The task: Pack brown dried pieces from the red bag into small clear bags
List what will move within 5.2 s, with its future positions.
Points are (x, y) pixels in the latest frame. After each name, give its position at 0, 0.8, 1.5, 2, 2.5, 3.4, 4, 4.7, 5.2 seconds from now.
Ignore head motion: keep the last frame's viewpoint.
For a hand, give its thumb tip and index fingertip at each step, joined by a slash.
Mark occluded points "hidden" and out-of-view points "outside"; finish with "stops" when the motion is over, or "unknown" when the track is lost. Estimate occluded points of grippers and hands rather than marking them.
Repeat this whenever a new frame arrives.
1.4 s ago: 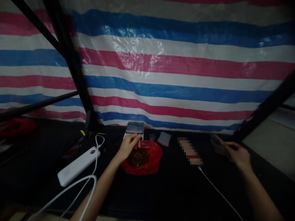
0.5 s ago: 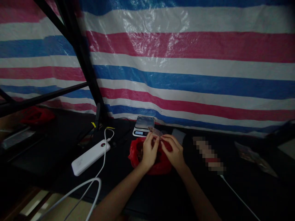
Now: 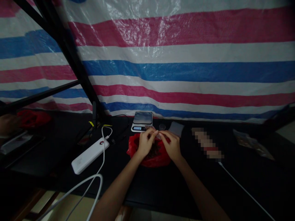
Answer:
small clear zip bag: (154, 132) (155, 131) (161, 133) (160, 135) (152, 136) (149, 141) (151, 141) (147, 141) (147, 141)
left hand: (157, 131)/(157, 137) (157, 133)/(158, 138) (160, 141)/(160, 144) (160, 138)/(158, 144) (145, 133)/(143, 130) (148, 137)/(150, 135) (145, 137)/(145, 135) (143, 138)/(143, 138) (144, 138)/(142, 136)
right hand: (160, 135)/(157, 134) (161, 134)/(158, 132) (167, 131)/(163, 130) (165, 133)/(161, 131) (156, 137)/(153, 133) (156, 138)/(153, 135) (158, 136)/(154, 134) (154, 139)/(152, 135) (155, 139)/(153, 137)

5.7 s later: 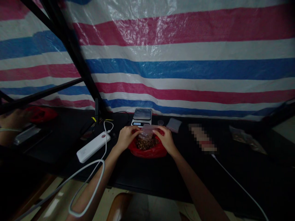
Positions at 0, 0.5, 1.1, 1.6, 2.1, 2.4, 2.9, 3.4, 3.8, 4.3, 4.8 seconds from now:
small clear zip bag: (147, 131) (147, 132) (148, 130) (150, 127) (151, 127) (152, 127) (151, 126) (153, 126) (162, 118) stops
left hand: (142, 131)/(141, 132) (143, 133)/(142, 133) (142, 134)/(140, 134) (140, 131)/(140, 132) (141, 132)/(142, 132) (143, 132)/(143, 132) (141, 131)/(142, 131) (145, 130)/(144, 130) (155, 122)/(155, 122) stops
right hand: (153, 131)/(153, 128) (153, 131)/(153, 130) (153, 132)/(152, 131) (151, 134)/(150, 132) (153, 132)/(152, 132) (152, 132)/(152, 132) (153, 132)/(152, 131) (154, 132)/(153, 131) (164, 126)/(164, 126) stops

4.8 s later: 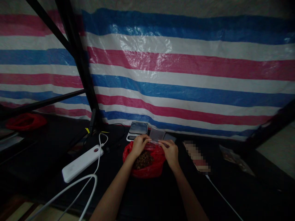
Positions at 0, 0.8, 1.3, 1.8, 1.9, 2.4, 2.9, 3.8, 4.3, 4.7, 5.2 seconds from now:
small clear zip bag: (157, 135) (158, 138) (157, 141) (157, 144) (159, 145) (160, 146) (161, 147) (158, 146) (169, 141) stops
left hand: (150, 139)/(151, 140) (153, 141)/(152, 142) (152, 141)/(153, 142) (154, 142)/(154, 143) (154, 143)/(155, 143) (153, 143)/(155, 143) (155, 145)/(157, 145) (153, 142)/(153, 148) (145, 132)/(146, 139) (147, 133)/(148, 141) (152, 136)/(152, 144)
right hand: (160, 142)/(158, 141) (159, 142)/(159, 143) (157, 143)/(160, 145) (160, 145)/(158, 144) (162, 145)/(159, 145) (161, 145)/(159, 144) (160, 145)/(158, 146) (160, 143)/(160, 143) (176, 140)/(179, 143) (176, 141)/(177, 145) (249, 171)/(247, 167)

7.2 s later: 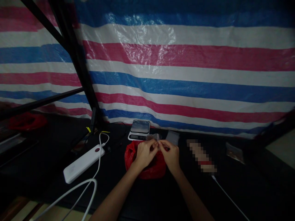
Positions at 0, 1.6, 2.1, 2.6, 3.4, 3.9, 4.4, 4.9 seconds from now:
small clear zip bag: (154, 139) (145, 139) (145, 144) (146, 146) (148, 148) (148, 147) (147, 148) (149, 146)
right hand: (159, 143)/(157, 143) (152, 149)/(151, 141) (150, 150)/(149, 143) (152, 147)/(151, 144) (157, 145)/(155, 144) (158, 144)/(156, 143) (155, 146)/(154, 144) (158, 144)/(156, 141)

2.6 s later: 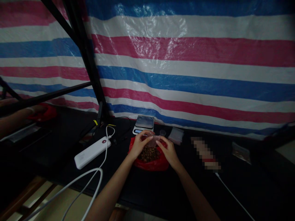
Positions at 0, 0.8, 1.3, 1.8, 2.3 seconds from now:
right hand: (157, 141)/(155, 138) (162, 139)/(159, 139) (162, 138)/(160, 137) (160, 140)/(158, 138) (163, 139)/(161, 135)

